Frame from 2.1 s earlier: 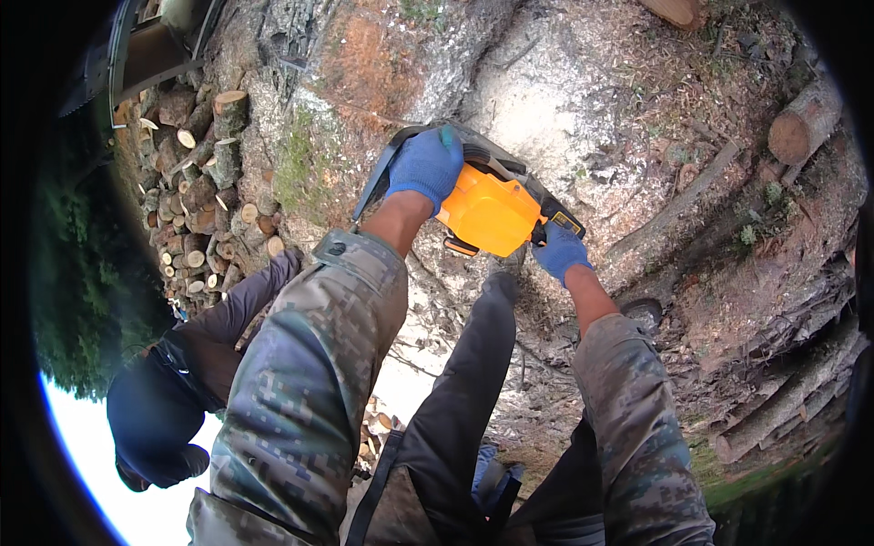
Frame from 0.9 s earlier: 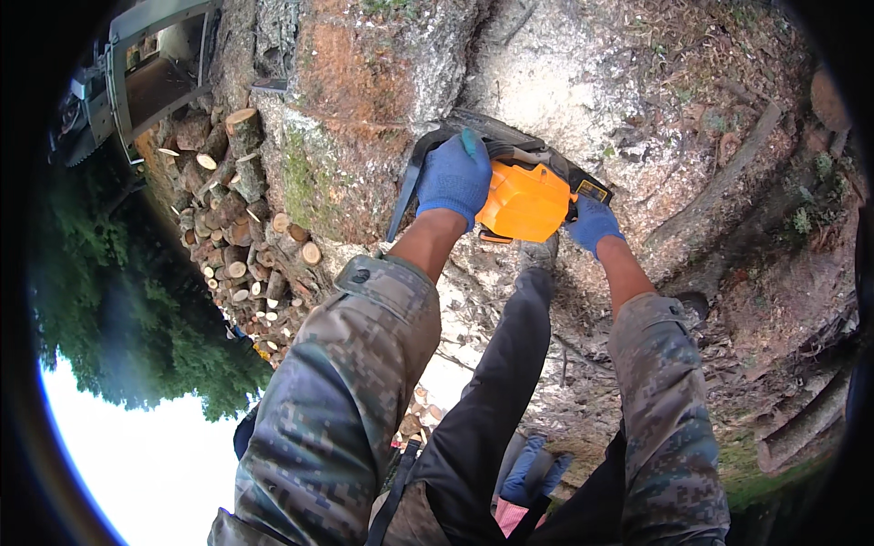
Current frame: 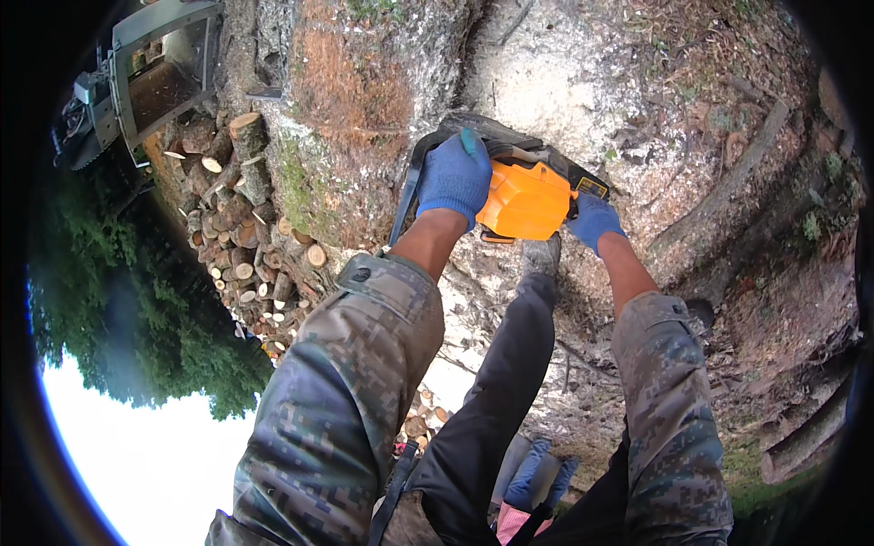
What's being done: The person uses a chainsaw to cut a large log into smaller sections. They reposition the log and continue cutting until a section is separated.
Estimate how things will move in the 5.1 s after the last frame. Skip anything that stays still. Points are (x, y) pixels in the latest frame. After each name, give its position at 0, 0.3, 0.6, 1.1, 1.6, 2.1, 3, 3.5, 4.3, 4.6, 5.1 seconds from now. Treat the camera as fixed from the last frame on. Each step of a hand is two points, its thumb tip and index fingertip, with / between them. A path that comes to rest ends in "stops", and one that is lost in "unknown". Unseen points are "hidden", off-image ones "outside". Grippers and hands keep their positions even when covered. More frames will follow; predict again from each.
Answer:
orange and black chainsaw: (508, 191) (507, 189) (506, 188) (487, 193) (478, 198) (466, 207) (454, 200) (437, 204) (496, 202) (515, 184) (540, 152)
left hand: (472, 131)/(470, 152) (472, 130)/(469, 151) (472, 128)/(468, 149) (440, 127)/(437, 149) (431, 127)/(427, 148) (410, 130)/(411, 154) (396, 116)/(399, 140) (378, 112)/(383, 136) (568, 318)/(566, 304) (582, 237)/(582, 219) (609, 201)/(604, 196)
right hand: (568, 218)/(568, 198) (568, 219)/(570, 197) (568, 219)/(569, 196) (562, 235)/(567, 213) (563, 241)/(569, 225) (558, 265)/(571, 244) (550, 270)/(568, 250) (539, 279)/(563, 255) (563, 283)/(582, 264) (597, 269)/(603, 259) (410, 241)/(359, 213)

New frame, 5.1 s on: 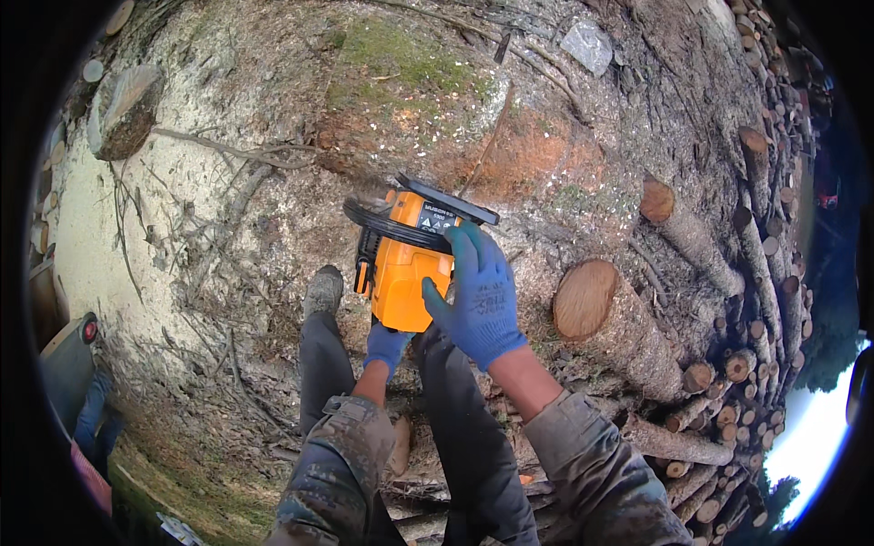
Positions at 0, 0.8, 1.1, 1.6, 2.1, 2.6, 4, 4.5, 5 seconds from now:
orange and black chainsaw: (412, 259) (400, 244) (404, 243) (400, 243) (405, 242) (402, 242) (403, 261) stops
right hand: (434, 279)/(457, 235) (395, 252)/(402, 222) (399, 259)/(403, 245) (393, 261)/(397, 249) (403, 258)/(408, 251) (399, 257)/(402, 247) (399, 251)/(402, 215) (401, 243)/(415, 233) (403, 237)/(418, 229)

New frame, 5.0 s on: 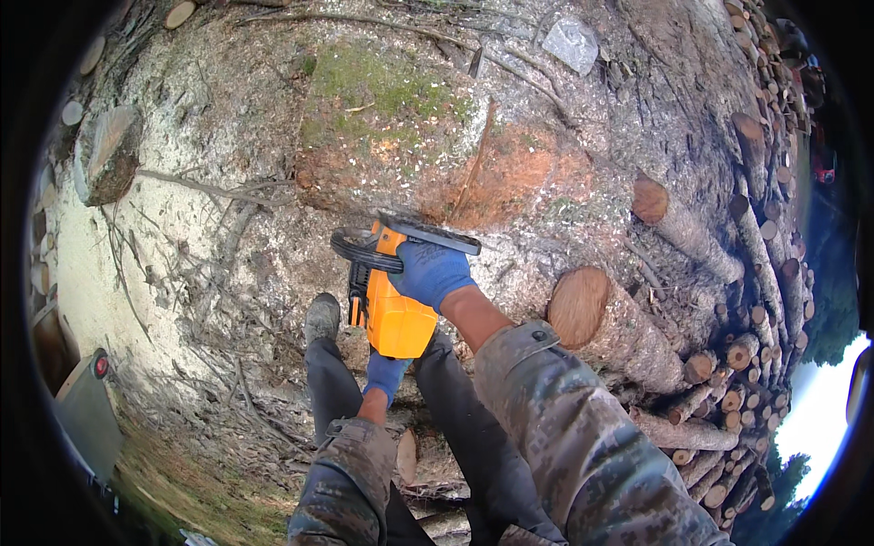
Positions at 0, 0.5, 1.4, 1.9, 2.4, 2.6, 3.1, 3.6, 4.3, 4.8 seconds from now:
orange and black chainsaw: (402, 289) (411, 285) (420, 284) (418, 297) (398, 323) (392, 329) (387, 325) (389, 300) (393, 280) (386, 278)
left hand: (409, 350)/(401, 337) (418, 362)/(413, 361) (429, 390)/(421, 393) (429, 410)/(428, 408) (408, 412)/(404, 405) (405, 409)/(402, 404) (394, 387)/(389, 374) (403, 357)/(395, 339) (400, 324)/(384, 304) (393, 315)/(378, 297)
right hand: (392, 271)/(407, 260) (407, 250)/(420, 238) (413, 239)/(429, 226) (413, 243)/(417, 232) (400, 280)/(401, 269) (395, 292)/(396, 284) (393, 298)/(393, 287) (391, 285)/(392, 267) (386, 275)/(386, 249) (379, 281)/(380, 254)

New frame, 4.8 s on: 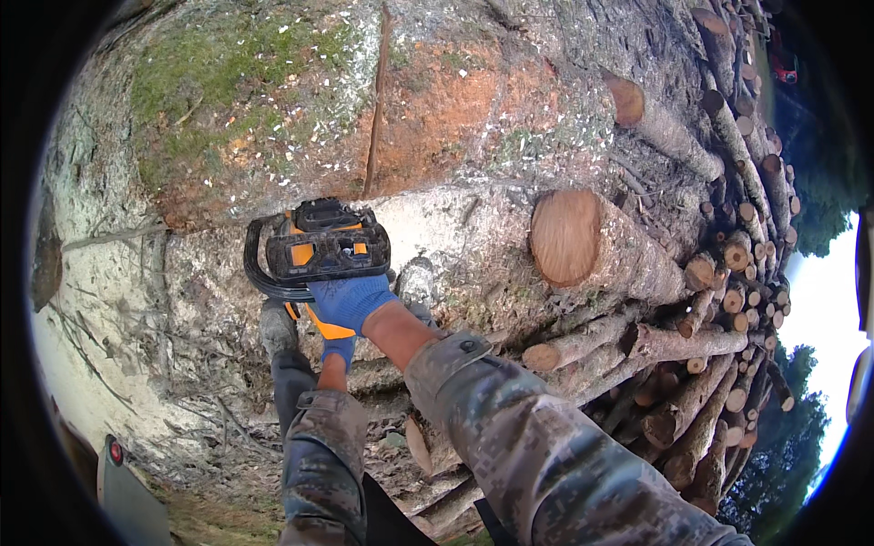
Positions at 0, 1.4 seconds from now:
orange and black chainsaw: (325, 268) (343, 342)
left hand: (349, 298)/(329, 282) (394, 415)/(384, 407)
right hand: (310, 287)/(301, 255) (316, 309)/(317, 296)

